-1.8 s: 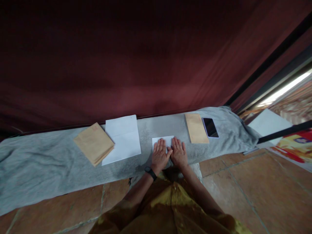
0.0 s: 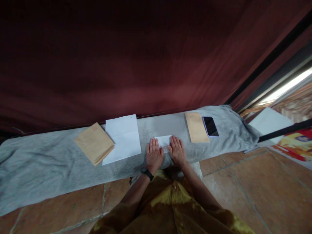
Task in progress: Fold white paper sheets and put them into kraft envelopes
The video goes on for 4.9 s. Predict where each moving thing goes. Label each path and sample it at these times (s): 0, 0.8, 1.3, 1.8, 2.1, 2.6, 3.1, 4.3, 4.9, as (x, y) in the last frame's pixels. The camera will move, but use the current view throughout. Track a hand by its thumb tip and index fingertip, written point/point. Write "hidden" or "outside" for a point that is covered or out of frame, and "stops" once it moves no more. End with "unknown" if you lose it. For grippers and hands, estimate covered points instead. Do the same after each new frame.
left hand: (161, 149)/(157, 140) (157, 152)/(153, 143) (164, 158)/(164, 147) (165, 161)/(162, 149) (164, 162)/(159, 150) (161, 161)/(154, 150) (165, 151)/(166, 141) (161, 147)/(160, 138) (156, 141)/(156, 138)
right hand: (169, 147)/(170, 138) (172, 148)/(175, 139) (166, 155)/(165, 145) (167, 157)/(168, 147) (170, 157)/(171, 146) (174, 156)/(176, 146) (165, 149)/(164, 141) (164, 147)/(164, 139) (168, 147)/(169, 138)

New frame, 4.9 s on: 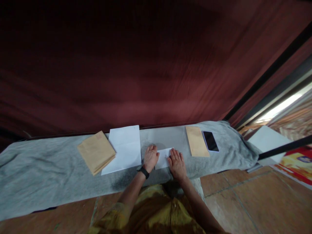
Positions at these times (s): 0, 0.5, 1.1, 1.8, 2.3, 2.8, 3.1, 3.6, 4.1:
folded white paper: (163, 158) (166, 162) (170, 165) (168, 153) (165, 156) (164, 155) (165, 156) (164, 155) (167, 156)
left hand: (157, 153)/(157, 149) (158, 157)/(158, 157) (162, 163)/(163, 164) (159, 154)/(153, 148) (157, 161)/(158, 152) (170, 163)/(172, 154) (165, 160)/(162, 150) stops
right hand: (169, 159)/(170, 151) (169, 161)/(169, 152) (169, 163)/(168, 154) (175, 155)/(171, 153) (176, 157)/(175, 151) (174, 163)/(172, 156) (173, 162)/(173, 154) (168, 159)/(169, 150) (172, 159)/(174, 150)

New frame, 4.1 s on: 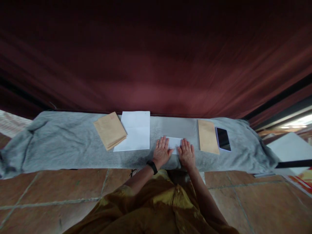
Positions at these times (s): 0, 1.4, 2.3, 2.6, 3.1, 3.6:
left hand: (172, 150)/(168, 139) (186, 152)/(185, 143) (171, 149)/(167, 138) (170, 150)/(165, 138) (167, 149)/(163, 139) (167, 149)/(163, 139)
right hand: (179, 149)/(182, 141) (181, 158)/(179, 150) (176, 147)/(178, 139) (180, 149)/(181, 140) (185, 150)/(186, 142) (176, 154)/(178, 145)

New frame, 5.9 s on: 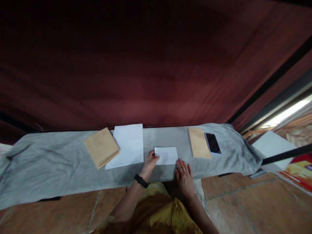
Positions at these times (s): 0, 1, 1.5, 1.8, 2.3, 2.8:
kraft envelope: (101, 147) (101, 147) (103, 146) (104, 145) (118, 145) (160, 161)
left hand: (160, 157)/(159, 153) (161, 165)/(161, 153) unknown
right hand: (177, 172)/(176, 161) (178, 161)/(181, 156) (177, 167)/(180, 158) (177, 167)/(179, 159) (172, 164)/(174, 157) (168, 171)/(165, 165)

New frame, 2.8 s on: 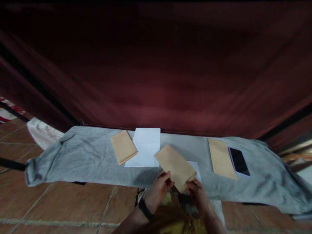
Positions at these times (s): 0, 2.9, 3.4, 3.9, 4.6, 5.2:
folded white paper: (195, 170) (195, 170) (195, 170) (195, 170) (188, 168) (198, 174)
kraft envelope: (175, 168) (181, 182) (186, 187) (175, 180) (160, 173) (159, 174)
left hand: (171, 174)/(169, 172) (185, 200)/(205, 194) (181, 196)/(194, 180) (179, 194)/(186, 173) (166, 181)/(166, 160) (165, 182)/(166, 161)

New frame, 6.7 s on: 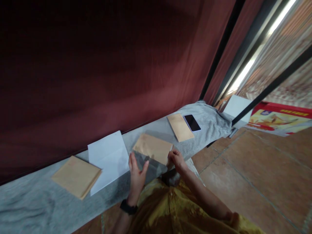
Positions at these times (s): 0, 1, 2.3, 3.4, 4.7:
kraft envelope: (146, 161) (148, 150) stops
left hand: (148, 161)/(137, 153) (144, 166)/(142, 157) (157, 167)/(156, 155) (155, 156)/(156, 149) (146, 166)/(142, 156)

